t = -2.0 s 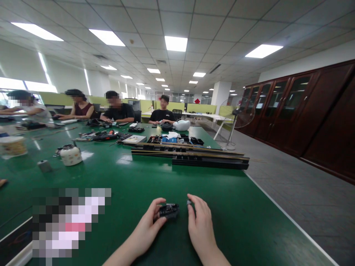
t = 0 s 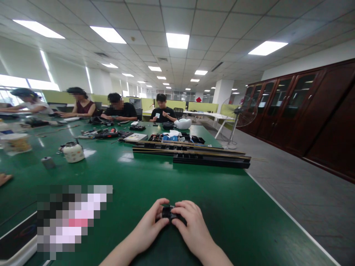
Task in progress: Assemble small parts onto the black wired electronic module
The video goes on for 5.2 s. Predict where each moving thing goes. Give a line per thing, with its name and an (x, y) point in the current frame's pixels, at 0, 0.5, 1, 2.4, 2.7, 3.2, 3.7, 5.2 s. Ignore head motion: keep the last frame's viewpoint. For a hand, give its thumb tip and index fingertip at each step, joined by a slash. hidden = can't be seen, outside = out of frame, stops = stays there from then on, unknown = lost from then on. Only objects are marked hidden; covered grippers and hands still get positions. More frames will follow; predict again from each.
small gray part: (174, 208) (173, 211) (173, 213) (172, 214) (173, 214) (173, 215) (174, 213) (197, 197)
left hand: (169, 219)/(171, 203) (168, 216)/(169, 201) (169, 216)/(168, 196) (169, 214)/(168, 199) stops
right hand: (175, 220)/(171, 213) (175, 220)/(171, 208) (180, 217)/(174, 202) (175, 219)/(172, 209) (175, 219)/(171, 211) (175, 218)/(172, 211) (176, 217)/(172, 211) (196, 199)/(196, 193)

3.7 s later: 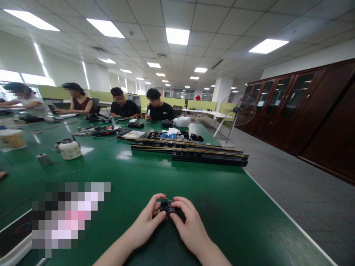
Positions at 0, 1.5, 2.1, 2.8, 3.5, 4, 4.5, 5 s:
small gray part: (172, 210) (195, 194) (183, 200) (177, 205) (170, 210) stops
right hand: (174, 214)/(170, 208) (194, 196)/(194, 190) (184, 203)/(183, 199) (173, 217)/(171, 210) (175, 217)/(170, 203) (176, 216)/(173, 200) stops

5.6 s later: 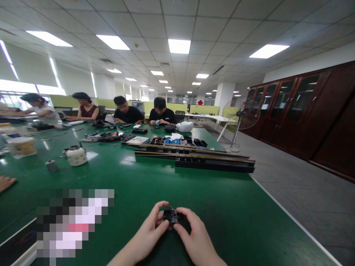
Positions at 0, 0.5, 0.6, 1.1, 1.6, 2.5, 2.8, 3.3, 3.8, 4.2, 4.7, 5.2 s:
small gray part: (174, 220) (175, 222) (175, 222) (183, 212) (194, 204) (200, 202) (184, 211) (174, 221) (173, 222) (173, 219) (171, 222) (168, 220)
left hand: (169, 220)/(169, 204) (169, 222)/(168, 207) (169, 220)/(168, 203) (168, 218)/(169, 205) (168, 218)/(168, 204) (168, 218)/(169, 205) (168, 218)/(169, 205) (169, 220)/(170, 206) (168, 220)/(169, 204) (167, 214)/(166, 197) (162, 207)/(176, 211) (161, 207)/(173, 210)
right hand: (178, 225)/(175, 211) (177, 227)/(173, 217) (177, 227)/(173, 219) (185, 216)/(181, 208) (195, 208)/(192, 200) (200, 207)/(199, 197) (185, 216)/(183, 206) (175, 225)/(172, 217) (175, 229)/(171, 217) (179, 226)/(175, 209) (179, 230)/(173, 211) (179, 226)/(172, 210)

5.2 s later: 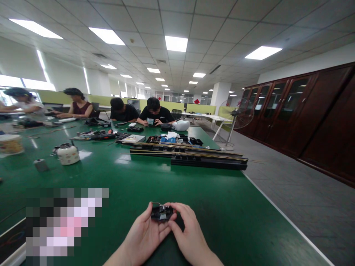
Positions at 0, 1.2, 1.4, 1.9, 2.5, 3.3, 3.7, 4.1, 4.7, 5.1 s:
small gray part: (163, 216) (174, 210) (180, 206) (187, 201) (192, 199) (172, 214) (169, 219) (167, 222) (163, 220) (163, 220)
right hand: (174, 222)/(168, 207) (177, 215)/(174, 208) (182, 210)/(179, 201) (189, 204)/(186, 196) (192, 203)/(192, 194) (173, 218)/(171, 211) (170, 223)/(166, 215) (169, 228)/(164, 220) (171, 226)/(167, 212) (171, 225)/(167, 212)

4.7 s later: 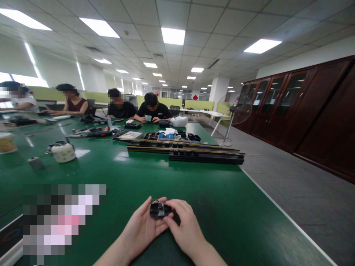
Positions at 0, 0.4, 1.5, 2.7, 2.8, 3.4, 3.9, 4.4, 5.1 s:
small gray part: (161, 214) (161, 213) (161, 213) (165, 214) (166, 212) (181, 198) (188, 194) (186, 195) (163, 216)
right hand: (169, 219)/(165, 206) (169, 219)/(165, 206) (169, 219)/(165, 208) (167, 219)/(163, 210) (168, 217)/(164, 210) (182, 202)/(180, 193) (189, 197)/(187, 189) (186, 198)/(185, 191) (167, 221)/(162, 214)

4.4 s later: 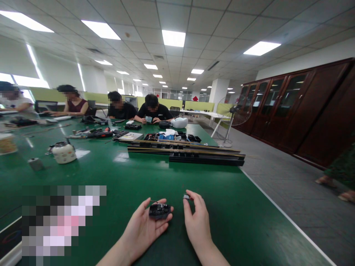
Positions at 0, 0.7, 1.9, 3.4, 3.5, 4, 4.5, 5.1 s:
black wired electronic module: (160, 211) (161, 216) (164, 211) (167, 205) (168, 206) (165, 209) stops
small gray part: (186, 197) (164, 218) (165, 214) (168, 209) (168, 209) (166, 212) (169, 215) (169, 210)
left hand: (155, 200)/(165, 201) (158, 203)/(167, 203) (160, 201)/(168, 205) (165, 207)/(166, 201) (166, 208)/(165, 201) (154, 198)/(160, 196) (164, 202)/(173, 195) (163, 198)/(171, 197)
right hand: (187, 200)/(186, 192) (168, 223)/(163, 216) (172, 219)/(167, 206) (176, 213)/(174, 198) (175, 213)/(174, 199) (174, 216)/(170, 205) (178, 219)/(174, 208) (174, 220)/(170, 209)

